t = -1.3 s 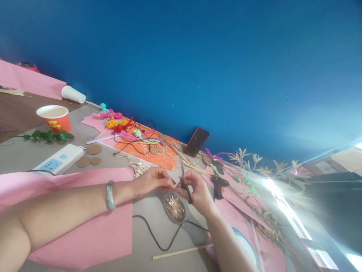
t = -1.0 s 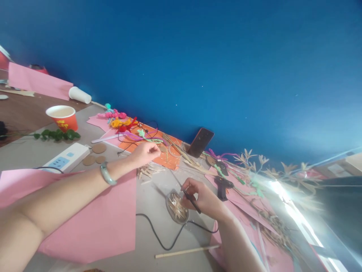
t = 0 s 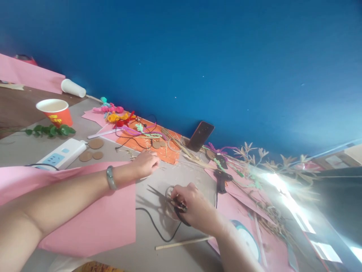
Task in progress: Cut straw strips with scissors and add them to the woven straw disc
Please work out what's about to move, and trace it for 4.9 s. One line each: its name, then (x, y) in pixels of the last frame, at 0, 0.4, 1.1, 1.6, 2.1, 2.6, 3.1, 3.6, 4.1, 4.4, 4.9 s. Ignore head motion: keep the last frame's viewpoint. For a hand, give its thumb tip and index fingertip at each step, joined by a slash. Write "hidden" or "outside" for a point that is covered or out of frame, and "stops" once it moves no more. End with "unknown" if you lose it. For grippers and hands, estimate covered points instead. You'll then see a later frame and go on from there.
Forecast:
black-handled scissors: (171, 202) (160, 207) (179, 190) (186, 177) (185, 177) (189, 175) (183, 181) stops
thin straw strip: hidden hidden hidden (173, 183) (174, 186) (174, 184) (172, 168) (172, 167) (172, 168) (171, 166) (169, 165)
left hand: (156, 164)/(155, 168) (154, 165)/(154, 167) (160, 169)/(158, 173) (172, 179)/(171, 180) (174, 185)/(171, 185) (173, 185)/(172, 184) (172, 167)/(170, 170) (172, 166)/(171, 170) (173, 166)/(171, 171) (172, 165)/(169, 168) (170, 163)/(162, 161)
right hand: (182, 207)/(175, 202) (174, 214)/(167, 209) (185, 196)/(180, 190) (176, 181)/(185, 172) (175, 183)/(183, 174) (178, 181)/(186, 173) (178, 187)/(183, 178) (178, 187)/(182, 180) (176, 186)/(183, 181) (176, 185)/(184, 180) (175, 184)/(183, 178)

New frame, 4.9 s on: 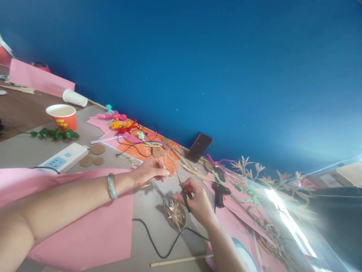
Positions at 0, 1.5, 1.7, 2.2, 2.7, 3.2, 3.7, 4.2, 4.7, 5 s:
black-handled scissors: (183, 190) (176, 191) (176, 190) (175, 190) (175, 190) (177, 190) stops

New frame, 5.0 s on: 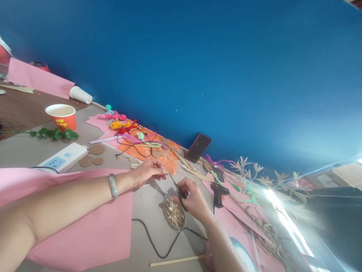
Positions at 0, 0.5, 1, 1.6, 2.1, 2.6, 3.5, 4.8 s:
black-handled scissors: (179, 190) (179, 190) (179, 190) (179, 190) (187, 187) (193, 180) (189, 187) (185, 191)
thin straw strip: (166, 172) (166, 172) (166, 172) (167, 172) (168, 173) (172, 180) (170, 178) hidden
left hand: (167, 172)/(161, 168) (167, 172)/(162, 168) (167, 173)/(162, 169) (168, 173)/(163, 169) (167, 171)/(162, 169) (169, 177)/(166, 179) (169, 171)/(170, 182) (158, 172)/(156, 177)
right hand: (173, 195)/(178, 189) (174, 196)/(178, 189) (174, 196)/(179, 190) (172, 194)/(180, 190) (177, 187)/(186, 183) (182, 185)/(190, 178) (180, 197)/(185, 186) (180, 194)/(184, 188)

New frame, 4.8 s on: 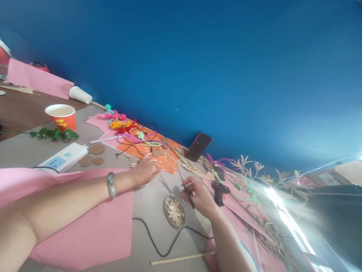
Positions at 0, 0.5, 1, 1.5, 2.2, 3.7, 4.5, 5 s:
black-handled scissors: (186, 190) (185, 189) (185, 189) (186, 183) (191, 179) (189, 186) (189, 183) (189, 182)
thin straw strip: hidden hidden (160, 170) (169, 185) (166, 188) (172, 189) (168, 173) (166, 173)
left hand: (159, 171)/(156, 177) (156, 169)/(155, 172) (159, 171)/(159, 173) (167, 185)/(167, 185) (165, 191)/(166, 183) (171, 190)/(169, 193) (170, 177)/(166, 173) (169, 175)/(165, 174)
right hand: (181, 193)/(184, 187) (181, 192)/(184, 186) (181, 192)/(185, 185) (174, 190)/(184, 180) (179, 186)/(188, 178) (176, 192)/(185, 182) (178, 186)/(185, 179) (178, 186)/(185, 179)

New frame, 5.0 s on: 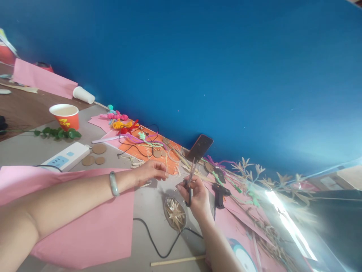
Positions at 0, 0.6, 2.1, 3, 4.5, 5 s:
black-handled scissors: (189, 184) (186, 184) (186, 191) (185, 192) (188, 175) (177, 187)
thin straw strip: (167, 174) (169, 181) (172, 176) (175, 192) (171, 178) (171, 183)
left hand: (170, 176)/(166, 175) (172, 180)/(167, 179) (172, 175)/(168, 174) (173, 193)/(176, 192) (169, 180)/(172, 179) (173, 183)/(171, 185)
right hand: (179, 187)/(185, 180) (174, 190)/(182, 181) (177, 190)/(185, 187) (179, 198)/(183, 189) (183, 175)/(188, 171) (173, 185)/(178, 180)

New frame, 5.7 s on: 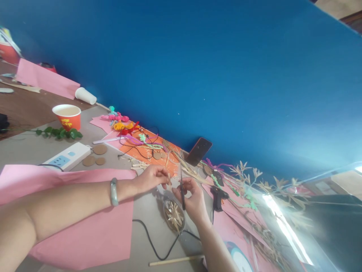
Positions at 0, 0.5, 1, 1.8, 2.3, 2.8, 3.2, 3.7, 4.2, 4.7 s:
right hand: (174, 189)/(181, 184) (173, 196)/(178, 191) (172, 195)/(178, 191) (171, 194)/(179, 193) (172, 194)/(180, 189) (172, 197)/(178, 190) (172, 196)/(178, 191) (172, 194)/(179, 191) (172, 195)/(179, 193) (173, 194)/(181, 193)

